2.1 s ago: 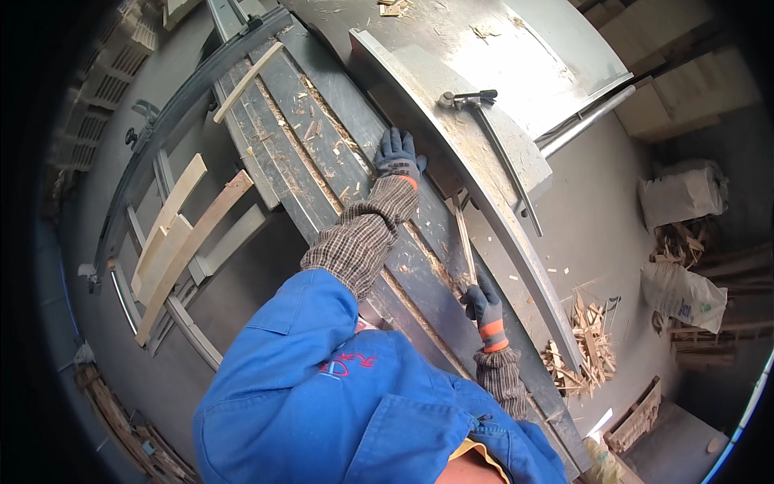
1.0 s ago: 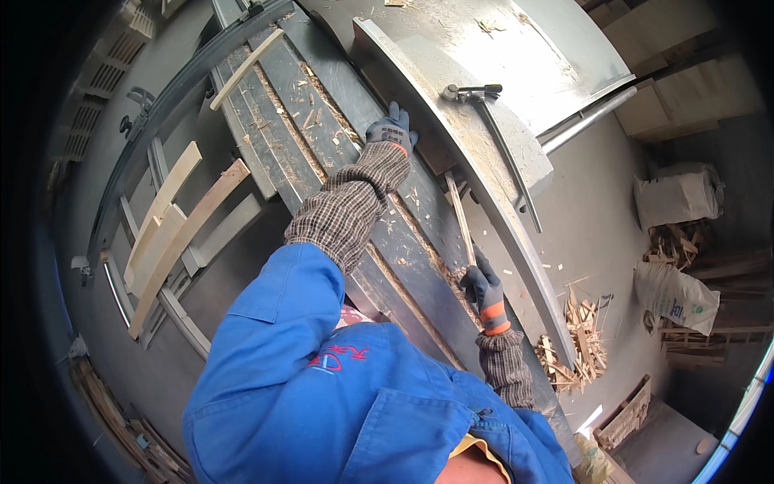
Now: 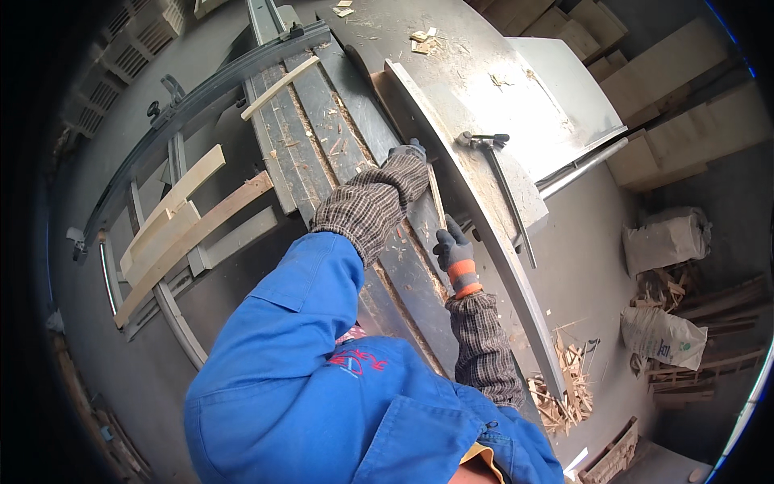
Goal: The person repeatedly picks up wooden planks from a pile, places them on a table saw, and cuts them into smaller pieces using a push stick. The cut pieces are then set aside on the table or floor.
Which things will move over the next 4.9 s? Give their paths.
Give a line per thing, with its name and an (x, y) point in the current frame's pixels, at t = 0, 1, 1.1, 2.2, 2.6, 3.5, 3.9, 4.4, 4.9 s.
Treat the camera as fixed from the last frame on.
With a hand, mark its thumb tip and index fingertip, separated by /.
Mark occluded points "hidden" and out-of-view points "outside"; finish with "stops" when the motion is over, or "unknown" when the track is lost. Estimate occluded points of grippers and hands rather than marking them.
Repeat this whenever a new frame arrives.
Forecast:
pale wooden push stick: (437, 200) (439, 179) (436, 176) (339, 203) (341, 205) (337, 205) (338, 205) (341, 205) (338, 188)
brownish knotted plank: (397, 115) (385, 98) (385, 98) (401, 110) (407, 123) (407, 128) (406, 121) stops
left hand: (415, 177)/(413, 158) (387, 163)/(393, 157) (390, 167)/(393, 160) (344, 194)/(346, 199) (340, 201)/(346, 199) (343, 200)/(346, 197) (344, 200)/(345, 200) (340, 202)/(345, 199) (346, 179)/(346, 186)
right hand: (438, 234)/(445, 218) (446, 216)/(456, 203) (443, 215)/(453, 202) (429, 137)/(425, 144) (447, 159)/(446, 175) (430, 181)/(445, 173) (426, 170)/(433, 163) (426, 166)/(430, 161) (414, 167)/(432, 153)

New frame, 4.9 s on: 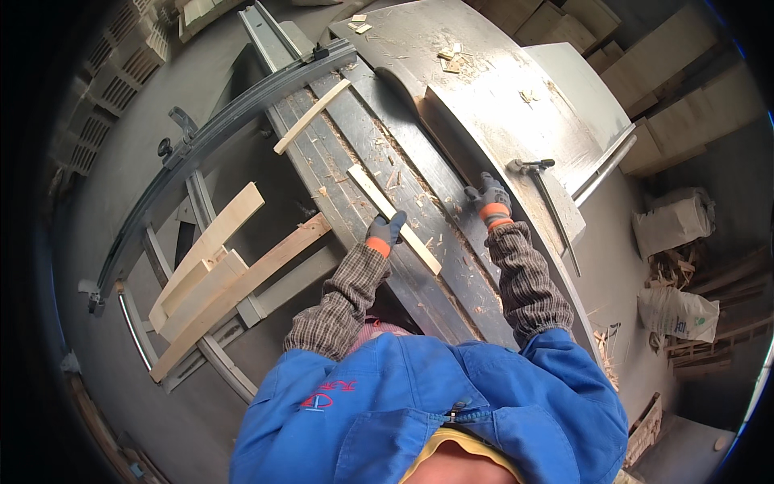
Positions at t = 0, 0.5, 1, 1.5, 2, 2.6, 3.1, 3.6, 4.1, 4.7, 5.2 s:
pale wooden push stick: (394, 219) (464, 216) (496, 229) (498, 230) (498, 225) (498, 222) (498, 220) (499, 219) (485, 195) (473, 178) (464, 168)
thin wooden push stick: (311, 115) (311, 115) (317, 110) (377, 153) (419, 151) (413, 151) (412, 151) (414, 147) (423, 153) (419, 150) (413, 143)
brownish knotted plank: (452, 145) (452, 142) (452, 142) (455, 145) (451, 142) (449, 140) (448, 137) (450, 140) (437, 122) (427, 109) (422, 104)
left hand: (403, 211)/(399, 216) (376, 168)/(356, 152) (291, 143)/(282, 128) (341, 188)/(345, 175) (393, 170)/(397, 161) (388, 172)/(389, 161) (385, 168)/(386, 161) (388, 164)/(387, 155) (408, 176)/(406, 160) (407, 173)/(404, 160) (403, 164)/(399, 153)
right hand: (467, 193)/(481, 177) (476, 267)/(477, 250) (506, 278)/(501, 269) (510, 273)/(508, 257) (511, 264)/(509, 249) (514, 257)/(512, 243) (516, 257)/(514, 242) (517, 255)/(514, 241) (503, 229)/(501, 215) (486, 209)/(487, 195) (477, 196)/(478, 183)

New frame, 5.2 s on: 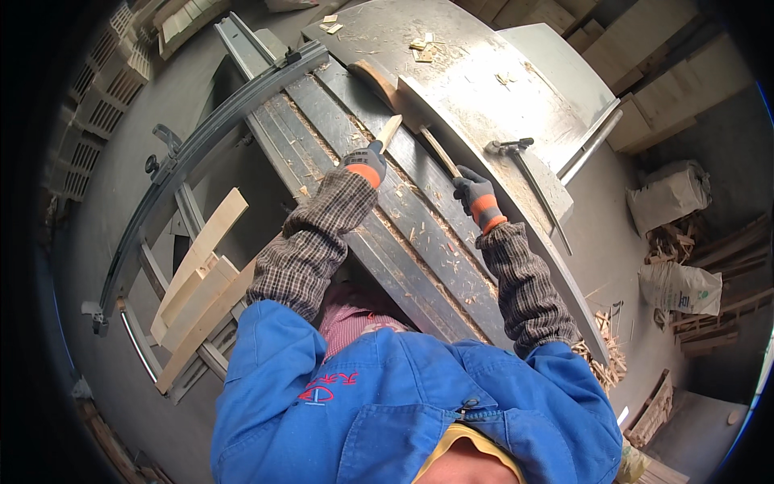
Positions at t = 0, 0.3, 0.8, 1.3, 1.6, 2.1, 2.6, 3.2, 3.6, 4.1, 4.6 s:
pale wooden push stick: (441, 154) (434, 145) (412, 118) (338, 177) (312, 211) (321, 215) (313, 214) (306, 200) (296, 357) (360, 476) outside
thin wooden push stick: (387, 134) (382, 147) (346, 160) (318, 159) (309, 154) (328, 160) (322, 162) (305, 140) (250, 305) outside outside
brownish knotted plank: (397, 96) (388, 89) (363, 69) (361, 68) (361, 68) (368, 68) (364, 63) outside (329, 206) (292, 410) outside
left hand: (380, 156)/(375, 146) (368, 168)/(365, 156) (330, 188)/(330, 174) (317, 194)/(318, 194) (316, 192)/(314, 192) (331, 205)/(321, 207) (325, 205)/(317, 207) (315, 197)/(300, 190) (303, 350)/(283, 347) (349, 480)/(351, 481) outside
right hand: (456, 180)/(457, 168) (448, 169)/(450, 158) (427, 141)/(429, 131) (373, 219)/(373, 194) (329, 131)/(334, 126) (343, 53)/(362, 43) (344, 46)/(358, 38) outside (379, 87)/(361, 77) (281, 408)/(283, 402) outside

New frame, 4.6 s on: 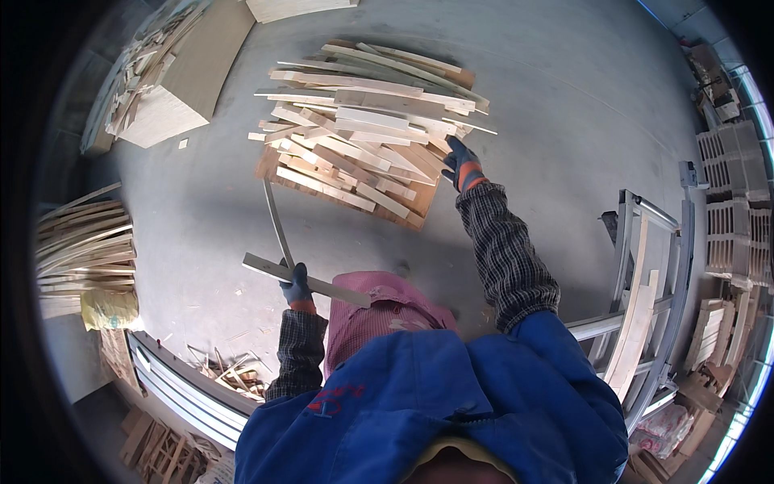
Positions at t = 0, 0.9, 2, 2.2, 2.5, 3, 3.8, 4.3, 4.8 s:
pale wooden push stick: (306, 281) (469, 278) (464, 267) (472, 262) (464, 265) (492, 254) (574, 339) (582, 299) (566, 288)
thin wooden push stick: (278, 227) (490, 230) (344, 123) (345, 118) (332, 106) (440, 162) (576, 326) (578, 293) (561, 285)
brownish knotted plank: (387, 104) (387, 104) (366, 99) (368, 98) (368, 99) (385, 119) stops
long wooden plank: (631, 296) (631, 296) (631, 296) (631, 296) (631, 296) (631, 296) (631, 296) (609, 331) (604, 317)
left hand: (304, 265)/(293, 257) (474, 268)/(464, 257) (335, 126)/(337, 132) (336, 121)/(337, 127) (338, 118)/(338, 123) (419, 197)/(424, 186) (537, 367)/(544, 360) (564, 332)/(564, 325) (553, 324)/(552, 318)
right hand: (455, 142)/(452, 147) (472, 332)/(483, 312) (455, 300)/(451, 302) (461, 293)/(458, 294) (452, 297)/(450, 298) (463, 286)/(473, 283) (533, 401)/(544, 394) (574, 416)/(589, 421) (572, 411)/(580, 412)

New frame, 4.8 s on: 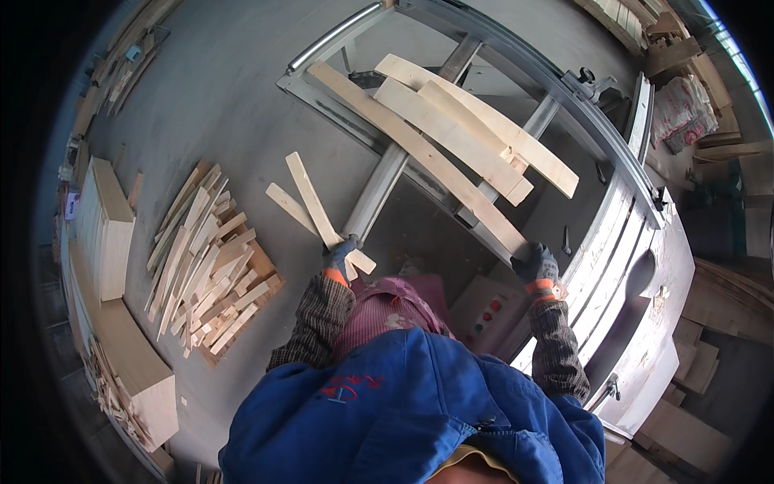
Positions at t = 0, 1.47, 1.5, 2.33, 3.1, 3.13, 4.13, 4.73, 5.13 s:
pale wooden push stick: (317, 212) (208, 319) (206, 313) outside outside outside (558, 409) (570, 405) (412, 326)
thin wooden push stick: (307, 219) (199, 321) (193, 313) hidden hidden hidden (564, 404) (501, 374) (398, 315)
long wooden plank: (423, 151) (236, 291) (234, 292) (460, 226) (482, 452) (481, 456) (509, 433) (530, 451) (450, 404)
left hand: (353, 243)/(350, 239) (229, 321)/(231, 319) (227, 316)/(228, 314) (392, 469)/(407, 455) (491, 471)/(492, 475) (493, 473)/(493, 478) (527, 425)/(531, 415) (539, 437)/(541, 427) (435, 380)/(434, 367)
right hand: (515, 259)/(530, 247) (335, 342)/(340, 322) (333, 347)/(338, 328) (432, 440)/(466, 443) outside outside outside outside outside/(477, 478)

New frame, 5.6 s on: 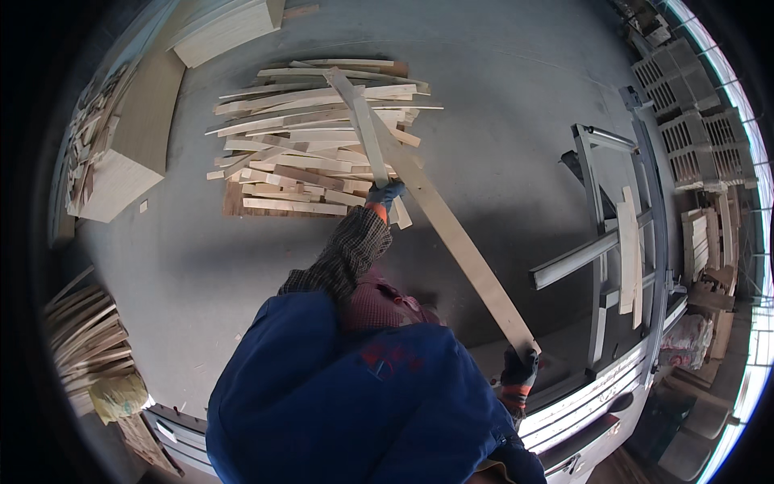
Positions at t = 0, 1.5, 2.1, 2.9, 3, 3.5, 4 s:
pale wooden push stick: (370, 143) (258, 293) (354, 119) (550, 235) (547, 232) stops
thin wooden push stick: hidden (245, 292) (376, 266) (556, 225) (552, 222) stops
long wooden plank: (435, 208) (326, 92) (326, 92) hidden hidden hidden hidden
left hand: (400, 183)/(396, 189) (291, 300)/(286, 303) (368, 155)/(362, 153) (526, 263)/(529, 252) (523, 260)/(526, 250) stops
right hand: (516, 353)/(524, 346) (434, 120)/(438, 120) (524, 351)/(526, 349) (616, 304)/(609, 308) (615, 301)/(610, 301) (622, 298)/(628, 302) (622, 278)/(632, 273)

